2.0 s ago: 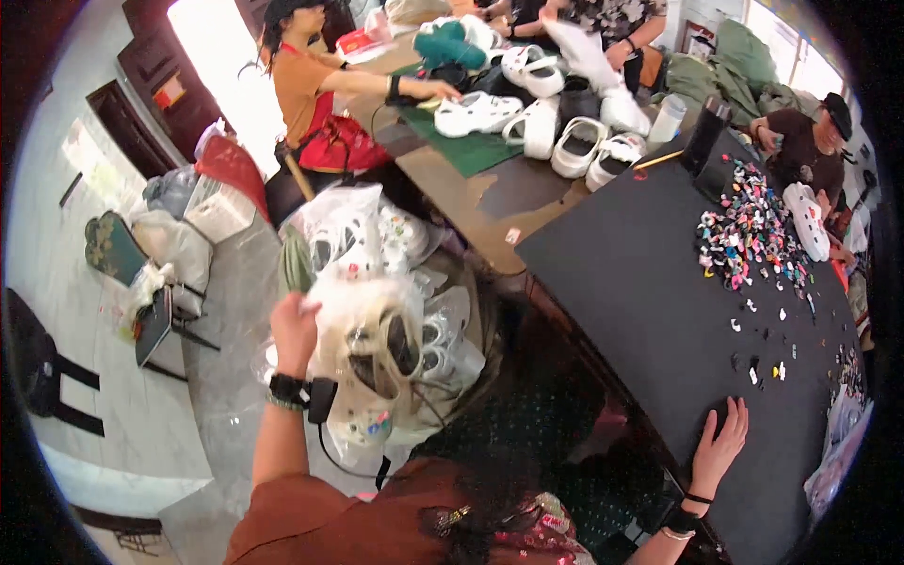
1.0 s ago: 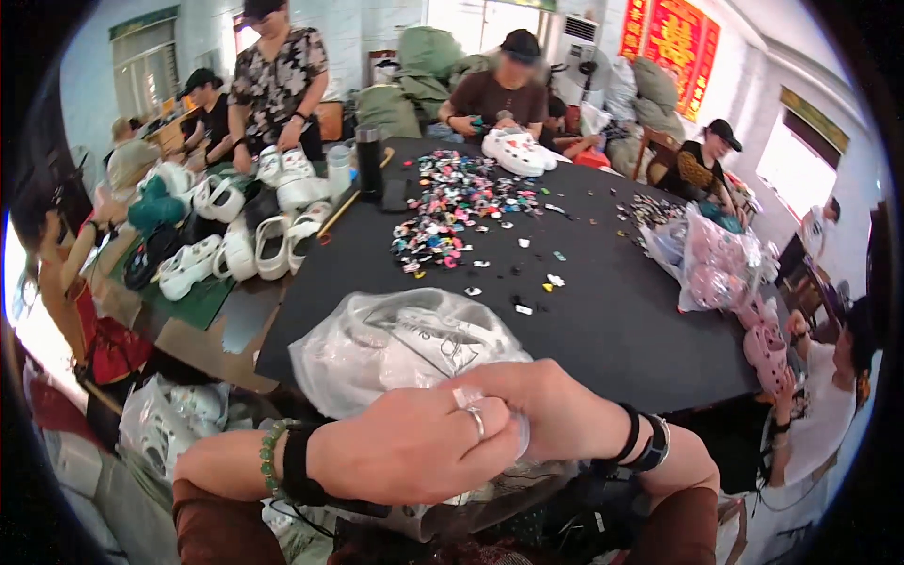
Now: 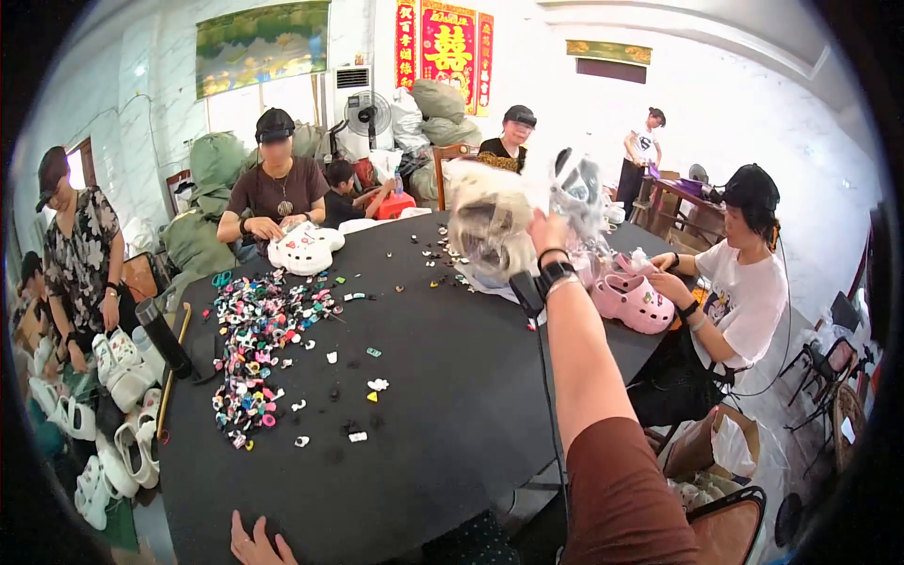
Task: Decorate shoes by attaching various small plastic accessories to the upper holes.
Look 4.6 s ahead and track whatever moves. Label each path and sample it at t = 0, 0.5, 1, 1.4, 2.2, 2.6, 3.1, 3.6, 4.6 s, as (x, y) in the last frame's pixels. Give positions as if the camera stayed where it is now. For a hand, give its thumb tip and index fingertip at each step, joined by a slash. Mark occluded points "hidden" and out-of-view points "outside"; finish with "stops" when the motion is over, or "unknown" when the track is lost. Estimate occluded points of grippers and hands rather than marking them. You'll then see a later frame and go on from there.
bagged pair of beige clogs: (490, 226) (470, 263) (462, 261) stops
bagged pair of white clogs: hidden hidden hidden hidden (570, 450) (578, 443) (579, 444) (580, 449) (631, 394)
left hand: (273, 540)/(254, 519) (283, 536)/(268, 518) (288, 528)/(272, 510) (285, 536)/(269, 520) (258, 535)/(248, 513) (254, 534)/(244, 515) (269, 531)/(252, 514) (255, 531)/(245, 512) (273, 540)/(262, 520)
right hand: (524, 204)/(527, 215) (419, 267)/(417, 260) (387, 242)/(388, 232) (545, 282)/(543, 273) (598, 437)/(614, 426) (583, 442)/(607, 428) (576, 444)/(579, 444) (561, 470)/(561, 469) (703, 246)/(699, 251)

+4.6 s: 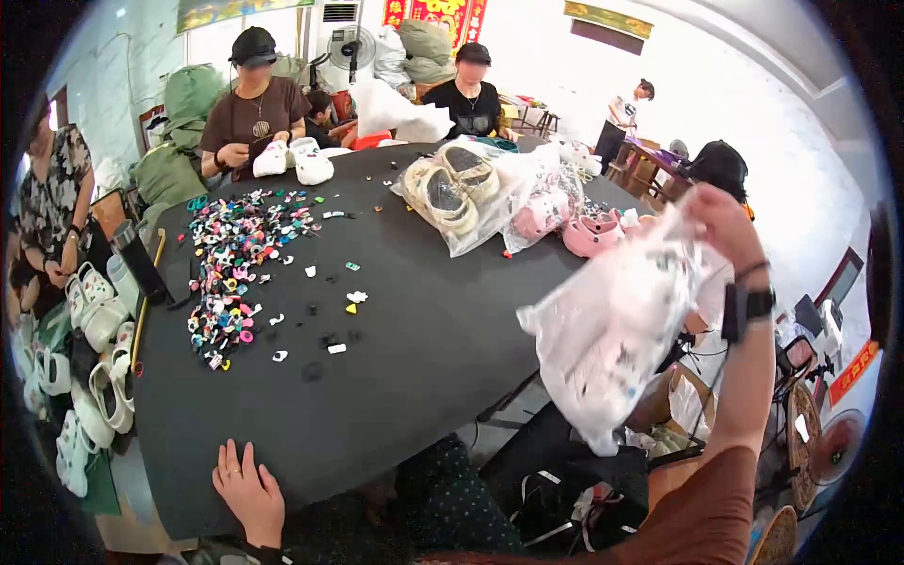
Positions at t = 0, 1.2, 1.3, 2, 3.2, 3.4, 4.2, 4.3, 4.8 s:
bagged pair of white clogs: (619, 328) (516, 259) stops
left hand: (260, 469)/(248, 447) (266, 471)/(253, 451) (266, 471)/(253, 450) (270, 467)/(255, 447) (281, 479)/(270, 459) (289, 498)/(262, 471) (296, 498)/(257, 464) (299, 499)/(259, 464) outside/(162, 560)
right hand: (696, 202)/(692, 206) (521, 288)/(557, 237) (521, 287)/(557, 236) (434, 246)/(434, 219) (328, 364)/(316, 330) (323, 371)/(310, 331) (345, 372)/(334, 340) (349, 374)/(338, 341) (325, 413)/(326, 373)

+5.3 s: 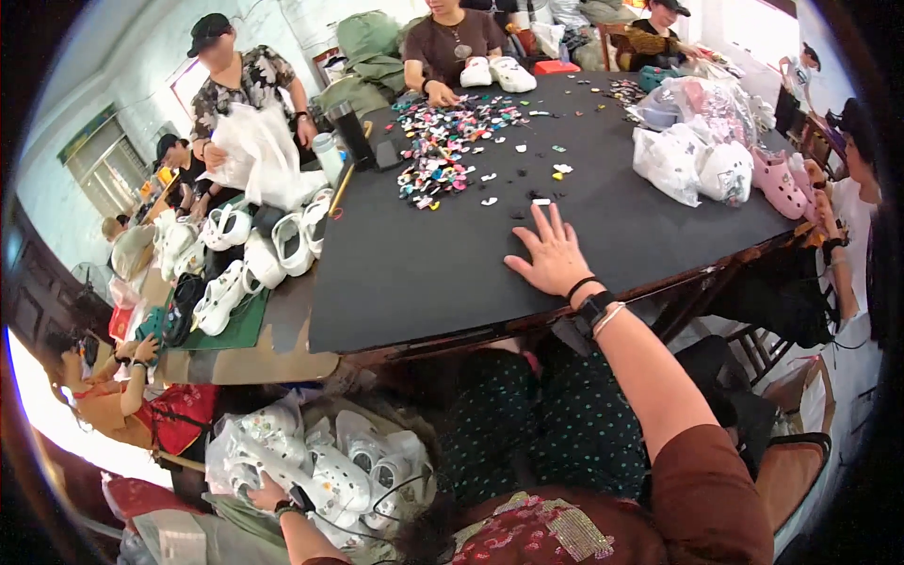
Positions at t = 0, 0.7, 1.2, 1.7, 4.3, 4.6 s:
clear plastic bag with barcode: (251, 466) (254, 476) (267, 245) (435, 254) (454, 259) (454, 259)
white clog with teal charm: (261, 463) (262, 473) (286, 212) (439, 211) (446, 217) (446, 217)
white clog with pink charms: (237, 476) (243, 489) (256, 264) (407, 264) (422, 275) (422, 275)
left hand: (264, 469)/(250, 485) (230, 499)/(231, 498) (188, 305)/(185, 293) (432, 247)/(436, 231) stops
right hand: (517, 259)/(526, 229) (527, 261)/(535, 233) (528, 260)/(535, 234) (576, 244)/(574, 227) unknown

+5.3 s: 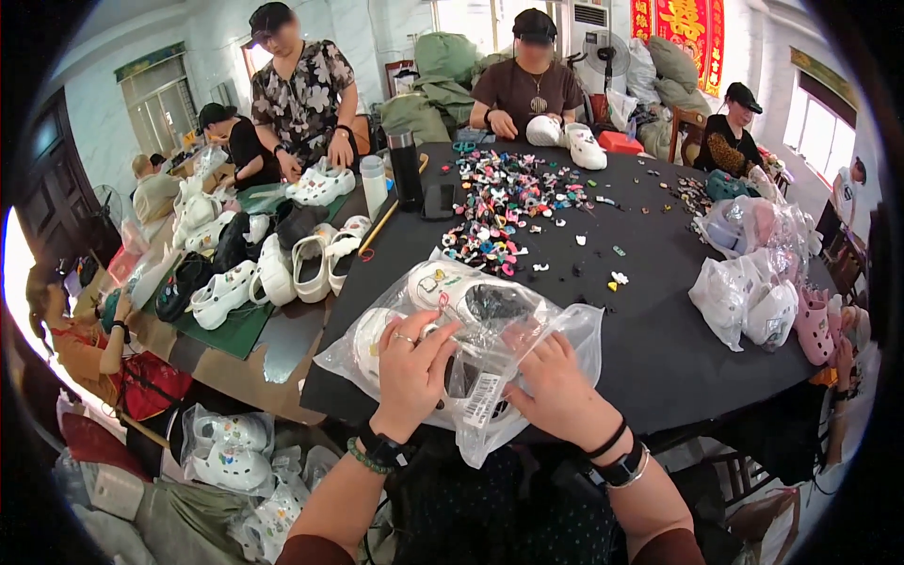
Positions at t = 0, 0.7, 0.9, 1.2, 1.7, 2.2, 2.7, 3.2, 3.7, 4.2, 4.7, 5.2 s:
clear plastic bag with barcode: (466, 350) (461, 348) (461, 348) (459, 351) (469, 366) (485, 378) (470, 396) (497, 406) (330, 348) (337, 312) (357, 314) (335, 307)
white clog with teal charm: (477, 301) (477, 301) (474, 303) (472, 301) (476, 328) (488, 341) (519, 352) (518, 384) (610, 316) (553, 311) (543, 307) (551, 320)
white clog with pink charms: (435, 363) (435, 363) (432, 364) (436, 365) (452, 397) (462, 410) (492, 435) (508, 479) (572, 408) (494, 359) stops
small yellow shoe charm: (439, 275) (439, 275) (442, 276) (442, 278) (439, 310) (446, 324) (478, 339) (449, 407) (570, 297) (529, 277) (529, 277) hidden
green lettered shoe charm: hidden hidden hidden hidden (461, 320) (469, 334) (502, 350) (480, 417) (597, 313) hidden hidden hidden
left hand: (452, 347)/(455, 326) (428, 341)/(416, 306) (434, 341)/(423, 309) (436, 339)/(426, 309) (352, 335)/(345, 317) (400, 337)/(404, 347) (350, 340)/(353, 343) (365, 352)/(391, 350) (226, 345)/(246, 339) (304, 361)/(288, 343) (327, 386)/(334, 366) (266, 356)/(262, 349)
right hand: (506, 389)/(510, 343) (495, 365)/(494, 320) (489, 367)/(503, 333) (471, 361)/(494, 327) (498, 380)/(502, 361) (512, 396)/(512, 378) (569, 414)/(557, 398) (585, 449)/(569, 436) (643, 396)/(642, 373) (551, 350)/(566, 351) (560, 356)/(569, 338) (596, 383)/(621, 342)

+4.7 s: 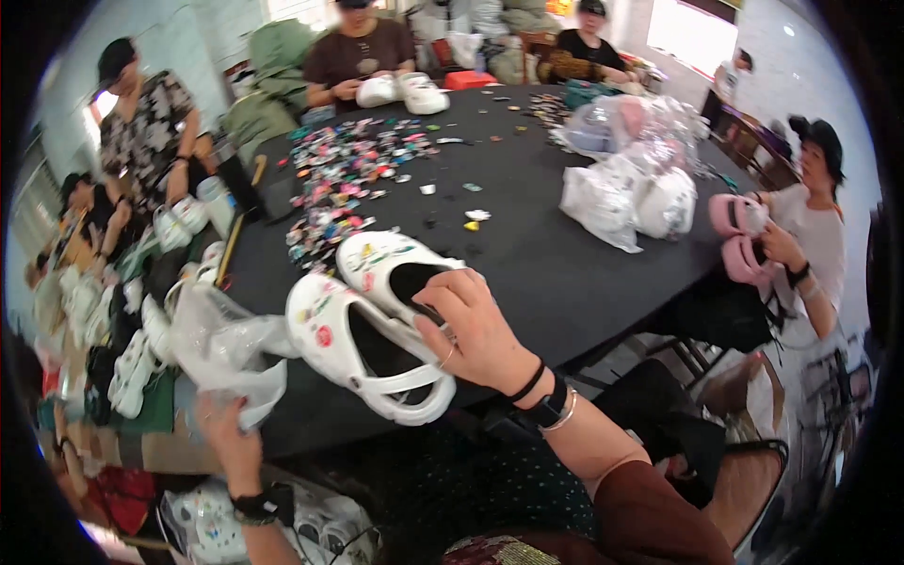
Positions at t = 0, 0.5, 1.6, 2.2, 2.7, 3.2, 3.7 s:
clear plastic bag with barcode: (230, 346) (214, 345) (115, 424) stops
white clog with teal charm: (398, 274) (412, 284) (428, 282) (420, 284) (363, 344) (336, 355) (329, 363)
white clog with pink charms: (364, 346) (365, 350) (365, 350) (365, 350) (296, 341) (282, 321) (282, 321)
small yellow shoe charm: (366, 250) hidden (392, 246) (377, 245) (366, 283) (353, 321) (355, 319)
green lettered shoe charm: hidden hidden (407, 256) (391, 254) (358, 304) (328, 330) (331, 329)
left hand: (243, 424)/(240, 402) (183, 418)/(177, 413) (175, 387)/(155, 394) (334, 401)/(290, 365) (279, 363)/(263, 326) (296, 359)/(288, 354) (325, 331)/(334, 322)
right hand: (427, 322)/(429, 299) (484, 333)/(496, 282) (503, 324)/(511, 277) (485, 326)/(491, 274) (416, 477)/(391, 406) (370, 488)/(323, 457) (393, 429)/(372, 414)

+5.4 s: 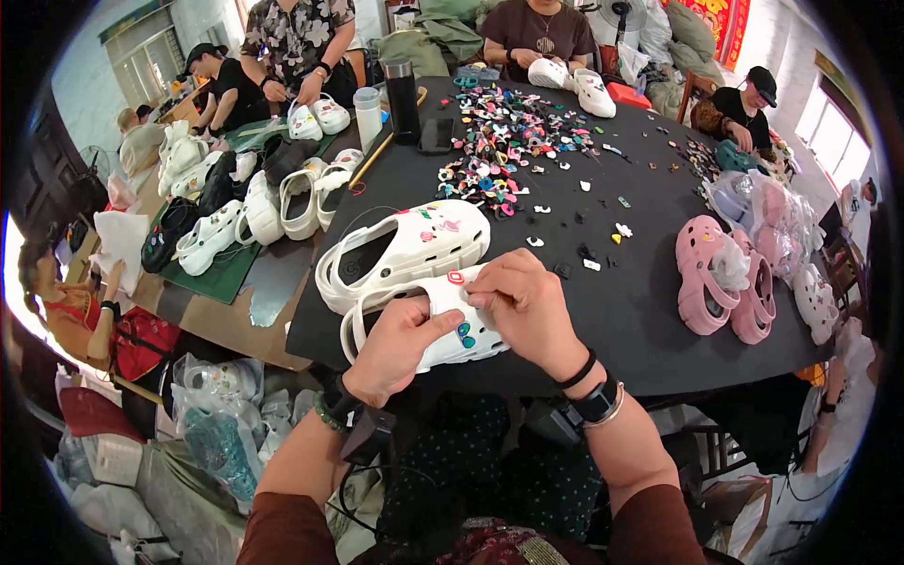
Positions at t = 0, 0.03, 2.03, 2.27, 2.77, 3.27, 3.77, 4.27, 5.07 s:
white clog with teal charm: (441, 323) (440, 324) (447, 319) (443, 317) (440, 319) (452, 315) (437, 310) (423, 316) (459, 309)
white clog with pink charms: (405, 250) (405, 250) (405, 250) (405, 250) (405, 250) (405, 250) (405, 250) (406, 233) (480, 196)
left hand: (459, 317)/(473, 306) (459, 317)/(473, 306) (456, 317)/(469, 295) (458, 318)/(473, 297) (460, 317)/(475, 297) (459, 313)/(461, 295) (373, 251)/(368, 236) (419, 206)/(428, 224) (469, 210)/(474, 223)
right hand: (476, 300)/(476, 288) (477, 297)/(477, 287) (493, 300)/(507, 292) (488, 308)/(505, 286) (492, 294)/(500, 284) (561, 220)/(571, 228) (504, 294)/(517, 242) (474, 347)/(477, 271) (484, 260)/(513, 247)

